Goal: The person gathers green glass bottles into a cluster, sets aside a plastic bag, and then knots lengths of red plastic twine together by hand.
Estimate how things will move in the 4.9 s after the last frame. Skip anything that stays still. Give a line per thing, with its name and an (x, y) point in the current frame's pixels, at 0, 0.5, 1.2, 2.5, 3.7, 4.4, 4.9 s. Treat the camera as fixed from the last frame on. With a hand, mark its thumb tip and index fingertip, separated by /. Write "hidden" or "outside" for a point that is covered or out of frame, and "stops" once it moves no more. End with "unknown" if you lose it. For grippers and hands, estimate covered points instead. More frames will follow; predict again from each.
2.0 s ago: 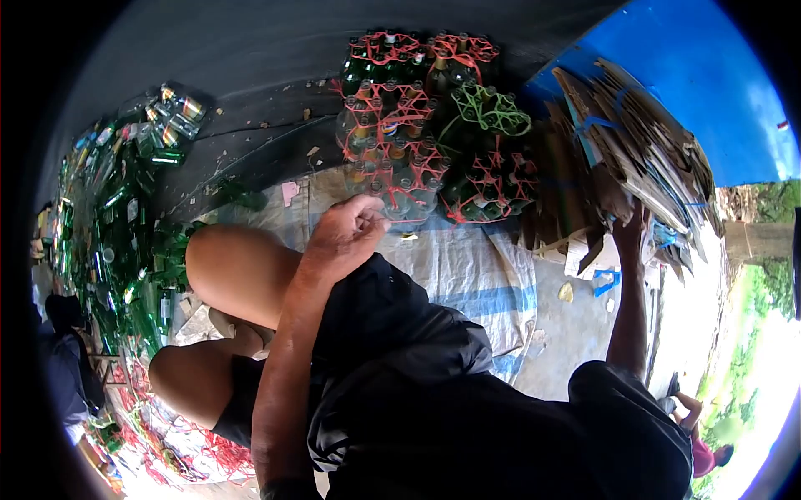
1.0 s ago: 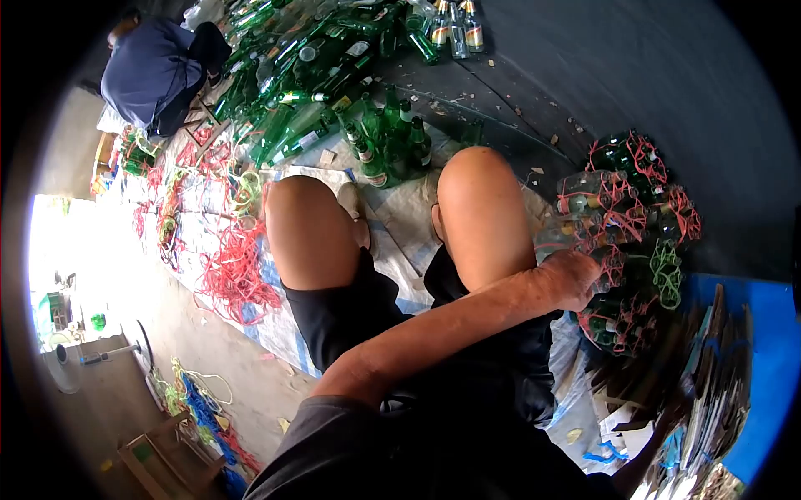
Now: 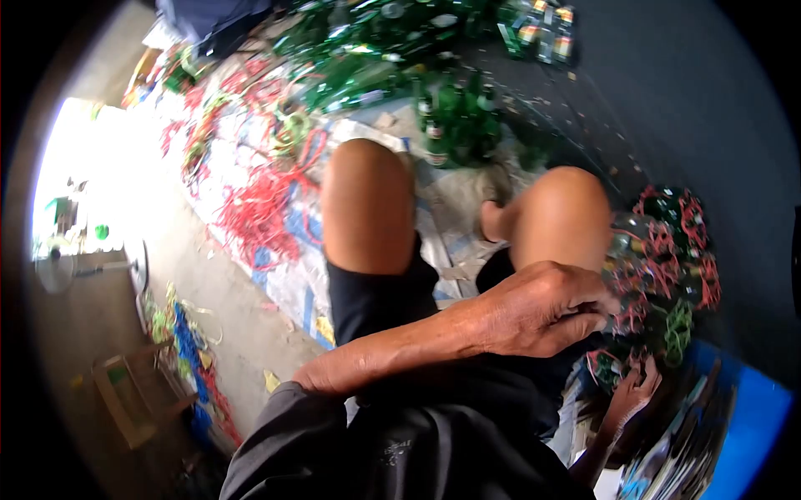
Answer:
tangled red plastic twine: (265, 203) (265, 203) (265, 203) (251, 193) (235, 222) (195, 251) (220, 247)
left hand: (594, 324)/(610, 306) (313, 204)/(318, 194) (343, 242)/(338, 230) (334, 265)/(331, 260) (196, 282)/(195, 273) (300, 320)/(296, 314) (284, 302)/(291, 292)
right hand: (642, 368)/(652, 358) (626, 199)/(637, 175) (567, 150)/(575, 130) (553, 148)/(555, 132) (554, 153)/(555, 138) (289, 282)/(296, 261) (301, 254)/(292, 250)

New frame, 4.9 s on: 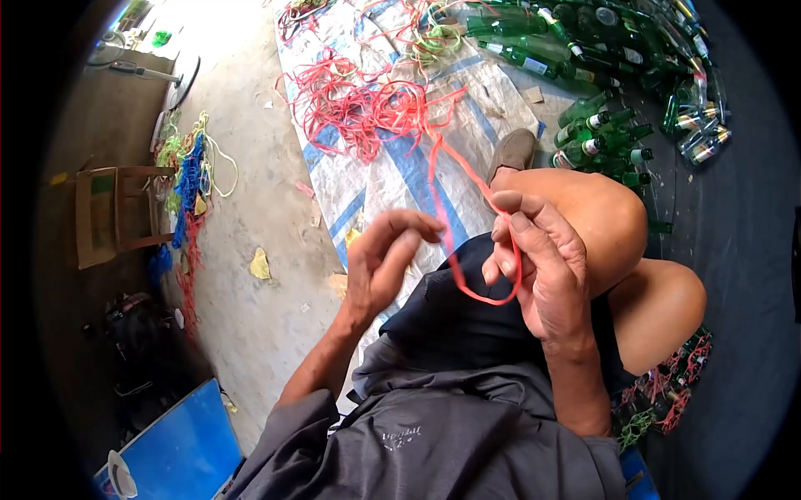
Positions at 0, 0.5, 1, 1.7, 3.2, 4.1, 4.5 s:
tangled red plastic twine: (411, 122) (414, 120) (422, 124) (380, 114) (355, 76) (420, 82) (420, 82)
left hand: (416, 234)/(428, 226) (422, 125)/(415, 133) (426, 138)/(424, 145) (351, 112)/(355, 116) (327, 23)/(329, 28) (391, 149)/(393, 145) (418, 146)/(420, 134)
right hand: (521, 216)/(499, 196) (507, 281)/(481, 264) (482, 318)/(466, 301) (693, 269)/(679, 232) (660, 290)/(662, 265) (702, 304)/(711, 290) (702, 293)/(707, 281)

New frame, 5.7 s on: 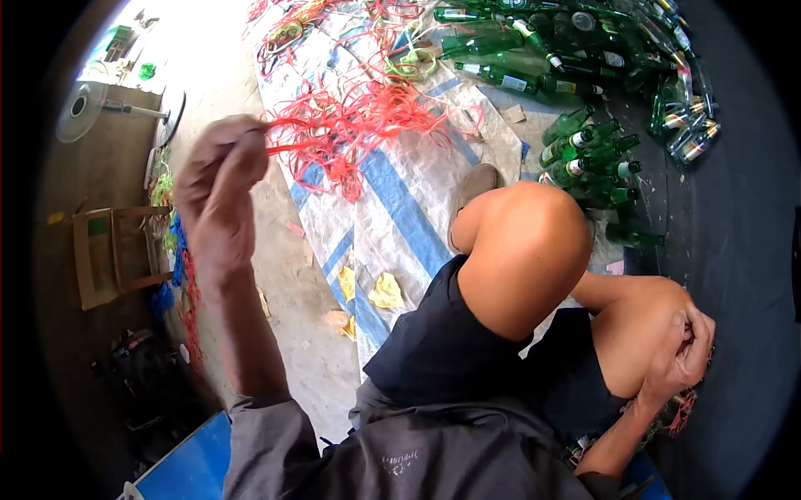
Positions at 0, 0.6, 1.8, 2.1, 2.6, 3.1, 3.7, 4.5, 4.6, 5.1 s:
tangled red plastic twine: (386, 115) (345, 171) (357, 176) (349, 155) (351, 140) (337, 136) (344, 144) (345, 160) (351, 159) (363, 146)
left hand: (259, 140)/(268, 124) (410, 390)/(418, 388) (279, 167)/(284, 160) (268, 125)/(275, 120) (254, 68)/(281, 64) (232, 47)/(256, 47) (233, 59)/(251, 60) (250, 81)/(264, 86) (248, 83)/(261, 86) (237, 77)/(250, 76)
right hand: (681, 318)/(689, 305) (458, 356)/(458, 317) (628, 382)/(630, 370) (694, 353)/(684, 344) (759, 290)/(747, 277) (766, 252)/(749, 247) (778, 257)/(764, 249) (797, 279)/(762, 249) (799, 284)/(768, 247) (775, 275)/(775, 260)

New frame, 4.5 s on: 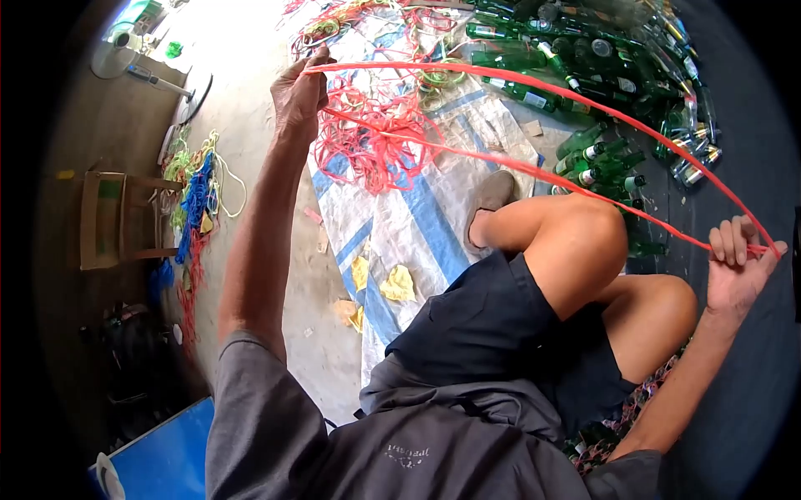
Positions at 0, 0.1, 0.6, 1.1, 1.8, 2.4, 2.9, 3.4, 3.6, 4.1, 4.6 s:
tangled red plastic twine: (398, 135) (402, 135) (412, 127) (424, 128) (457, 157) (473, 156) (480, 191) (478, 231) (474, 231) (473, 225) (478, 225)
left hand: (323, 50)/(333, 58) (318, 52)/(327, 58) (312, 43)/(322, 46) (321, 30)/(331, 38) (345, 25)/(360, 29) (324, 6)/(348, 10) (334, 287)/(373, 270) (477, 372)/(484, 357) (500, 379)/(513, 370) (430, 350)/(464, 333) (371, 332)/(405, 277)
right hand: (782, 247)/(748, 222) (786, 253)/(754, 225) (766, 262)/(765, 252) (783, 282)/(778, 270) (782, 302)/(777, 290) (753, 337)/(748, 328) (703, 377)/(703, 369) (699, 349)/(708, 327) (579, 288)/(592, 257) (552, 241)/(557, 233) (553, 242)/(561, 236)

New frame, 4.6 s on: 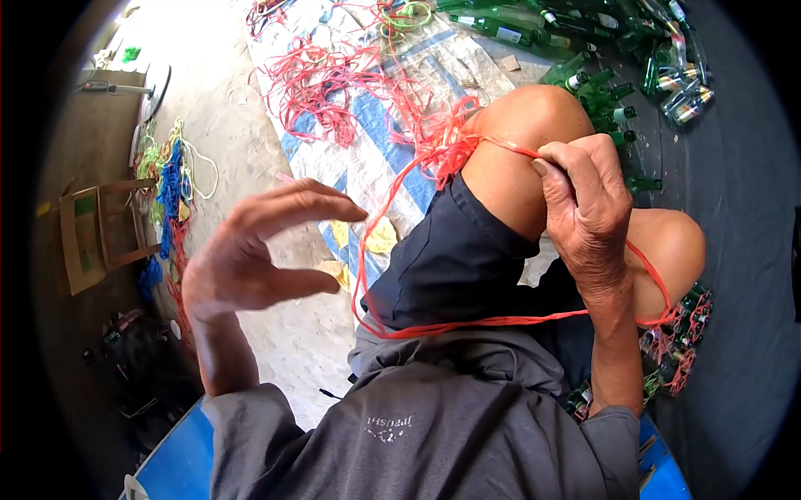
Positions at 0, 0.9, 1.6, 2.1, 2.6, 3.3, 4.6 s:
tangled red plastic twine: (446, 147) (459, 150) (450, 147) (429, 142) (416, 133) (414, 156) (412, 153)
left hand: (332, 288)/(361, 216) (448, 162)/(443, 150) (427, 152)/(428, 139) (404, 174)/(407, 160) (396, 182)/(397, 165) (385, 176)/(381, 164) (388, 160)/(394, 150)
right hand: (540, 161)/(549, 153) (546, 162)/(555, 156) (471, 119)/(442, 105) (459, 52)/(462, 67) outside (455, 36)/(456, 31) (421, 125)/(426, 133)

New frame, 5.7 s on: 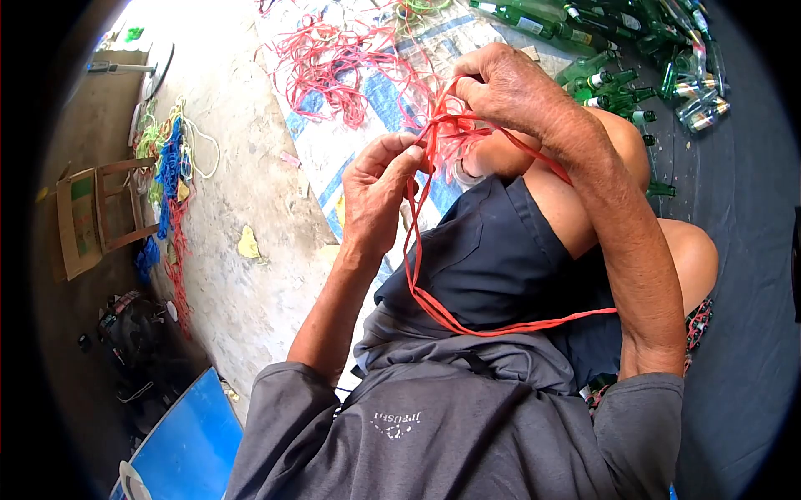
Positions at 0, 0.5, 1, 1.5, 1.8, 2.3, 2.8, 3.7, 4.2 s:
tangled red plastic twine: (441, 131) (438, 129) (436, 124) (419, 136) (435, 133) (479, 185) (489, 203) (491, 204) (496, 202)
left hand: (413, 152)/(419, 144) (402, 148)/(408, 140) (373, 135)/(381, 128) (370, 133)/(377, 123) (379, 132)/(387, 122) (443, 204)/(453, 190) (466, 212)/(470, 201) (477, 205)/(482, 197) (477, 206)/(481, 196)
right hand: (460, 81)/(464, 85) (463, 83)/(464, 85) (471, 83)/(462, 75) (448, 139)/(449, 117) (413, 242)/(422, 215) (521, 289)/(515, 283) (547, 314)/(542, 303) (540, 313)/(541, 299) (523, 252)/(536, 228)

